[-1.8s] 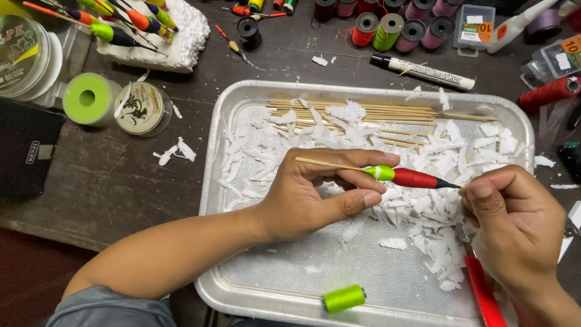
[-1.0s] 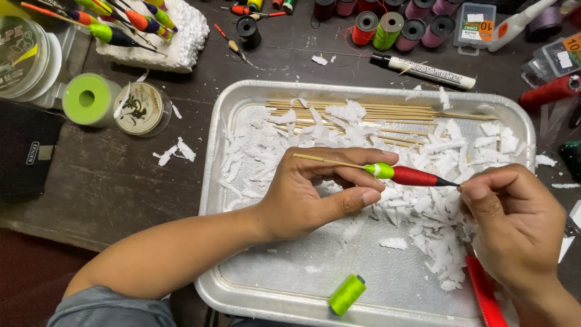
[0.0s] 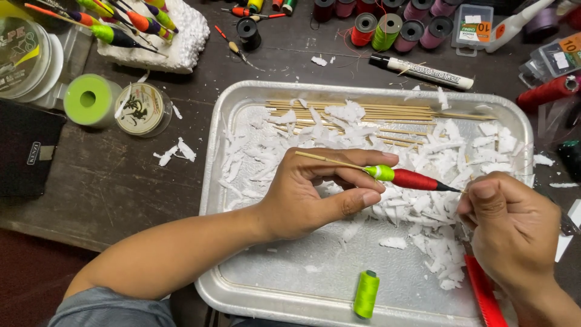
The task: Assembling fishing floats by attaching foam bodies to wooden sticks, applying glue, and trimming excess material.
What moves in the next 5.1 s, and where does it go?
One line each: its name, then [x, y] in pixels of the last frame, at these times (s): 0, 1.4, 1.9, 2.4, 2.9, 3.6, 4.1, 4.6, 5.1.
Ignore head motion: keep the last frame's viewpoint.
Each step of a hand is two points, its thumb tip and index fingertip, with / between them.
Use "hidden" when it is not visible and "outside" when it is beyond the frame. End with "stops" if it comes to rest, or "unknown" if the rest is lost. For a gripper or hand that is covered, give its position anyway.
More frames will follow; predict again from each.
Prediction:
red and green fishing float on a wooden stick: [398, 176] [397, 170] [396, 173] [393, 176] [391, 177] stops
neon green thread spool: [367, 294] [386, 303] [413, 308] [445, 313] [455, 312] [456, 301] [454, 304] [447, 306] [441, 306]
right hand: [481, 180]/[463, 212] [475, 182]/[474, 188] [483, 182]/[467, 196] [479, 181]/[463, 203] [473, 186]/[457, 183] [459, 191]/[463, 185] [462, 188]/[472, 184] [469, 182]/[473, 183] [469, 182]/[472, 184]

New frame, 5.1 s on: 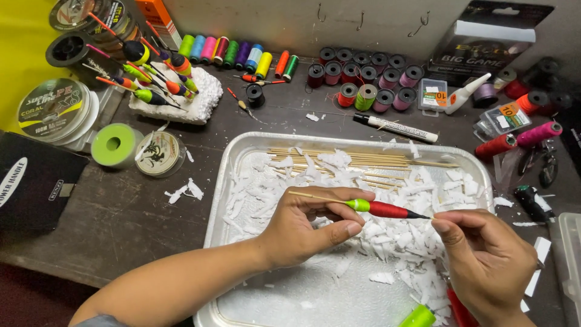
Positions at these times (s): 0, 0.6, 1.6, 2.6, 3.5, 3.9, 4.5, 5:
neon green thread spool: [418, 318] [407, 314] [404, 321] [397, 317] [400, 314] [400, 313] [399, 313] [394, 316]
right hand: [440, 217]/[443, 219] [441, 217]/[442, 220] [442, 222]/[436, 231] [442, 223]/[439, 227] [442, 222]/[434, 240] [437, 224]/[433, 223] [440, 222]/[435, 230] [439, 221]/[432, 236]

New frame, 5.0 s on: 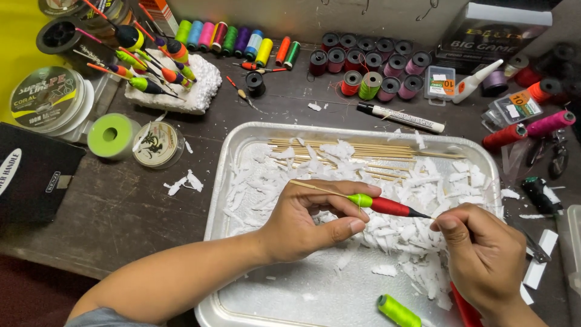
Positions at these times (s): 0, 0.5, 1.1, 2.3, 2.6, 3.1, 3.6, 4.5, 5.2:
neon green thread spool: [399, 312] [376, 324] [374, 326] outside outside [376, 326] [376, 325] [372, 317] [372, 308]
right hand: [445, 214]/[437, 229] [444, 219]/[439, 215] [447, 217]/[443, 221] [451, 213]/[441, 227] [452, 213]/[440, 234] [450, 212]/[437, 235] [445, 215]/[445, 216] [452, 212]/[445, 220] [454, 214]/[444, 234]

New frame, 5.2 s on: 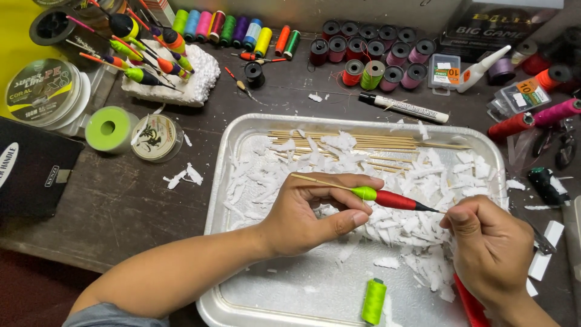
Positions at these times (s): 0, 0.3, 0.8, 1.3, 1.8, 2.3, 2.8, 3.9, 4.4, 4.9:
neon green thread spool: [373, 302] [375, 302] [379, 297] [360, 296] [361, 296] [379, 296] [409, 295] [402, 276] [393, 285] [393, 283]
right hand: [457, 206]/[447, 226] [447, 211]/[446, 213] [454, 208]/[448, 220] [456, 210]/[443, 233] [449, 210]/[447, 219] [451, 209]/[444, 225] [452, 210]/[438, 235] [447, 212]/[435, 223] [451, 210]/[440, 224] [452, 211]/[439, 230]

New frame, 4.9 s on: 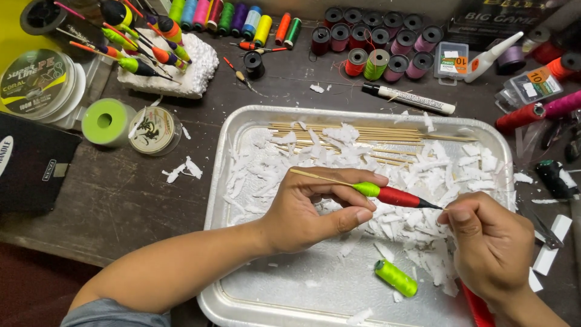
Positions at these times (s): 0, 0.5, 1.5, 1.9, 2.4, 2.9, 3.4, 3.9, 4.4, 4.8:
red and green fishing float on a wooden stick: [382, 193] [381, 193] [378, 196] [377, 200] [380, 197] [380, 206] [381, 205] [382, 207] stops
white glue bottle: [481, 64] [481, 64] [481, 64] [481, 64] [481, 64] [481, 64] [482, 64] [565, 84] [556, 143] [525, 151]
white pointed glue cap: [512, 40] [512, 40] [512, 40] [512, 40] [512, 40] [512, 40] [511, 43] outside [578, 109] [554, 106]
left hand: [368, 216]/[370, 210] [370, 214]/[372, 210] [367, 222]/[372, 218] [363, 226]/[370, 219] [364, 218]/[369, 214] [363, 225]/[367, 224] [364, 226]/[369, 222] [364, 227]/[369, 225] [367, 229]/[370, 225] [368, 230]/[374, 228]
right hand: [458, 205]/[444, 225] [456, 204]/[447, 218] [436, 209]/[431, 230] [439, 211]/[424, 225] [570, 196]/[493, 195] [527, 69]/[548, 60] [480, 60]/[495, 58] outside outside/[548, 139] [558, 98]/[520, 115]

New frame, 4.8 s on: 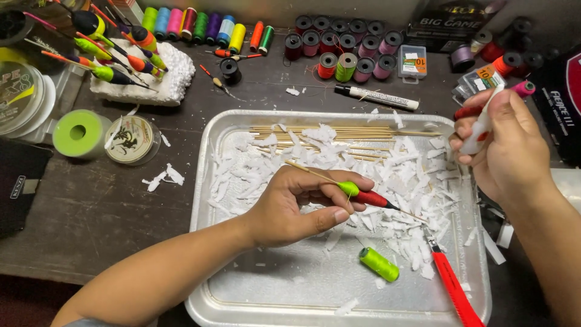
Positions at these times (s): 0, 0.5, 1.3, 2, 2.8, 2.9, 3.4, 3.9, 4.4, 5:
white glue bottle: [478, 135] [476, 136] [462, 139] [463, 140] [424, 184] [417, 193] [396, 208] stops
white pointed glue cap: [496, 94] [486, 89] [465, 97] [459, 100] [392, 139] stops
right hand: [500, 89]/[472, 105] [486, 94]/[470, 106] [461, 120]/[482, 109] [457, 124]/[475, 109] [409, 198]/[411, 173] [403, 204]/[422, 181] [390, 208]/[410, 201] [397, 207]/[405, 200] [404, 214]/[406, 204] [399, 209]/[405, 203]

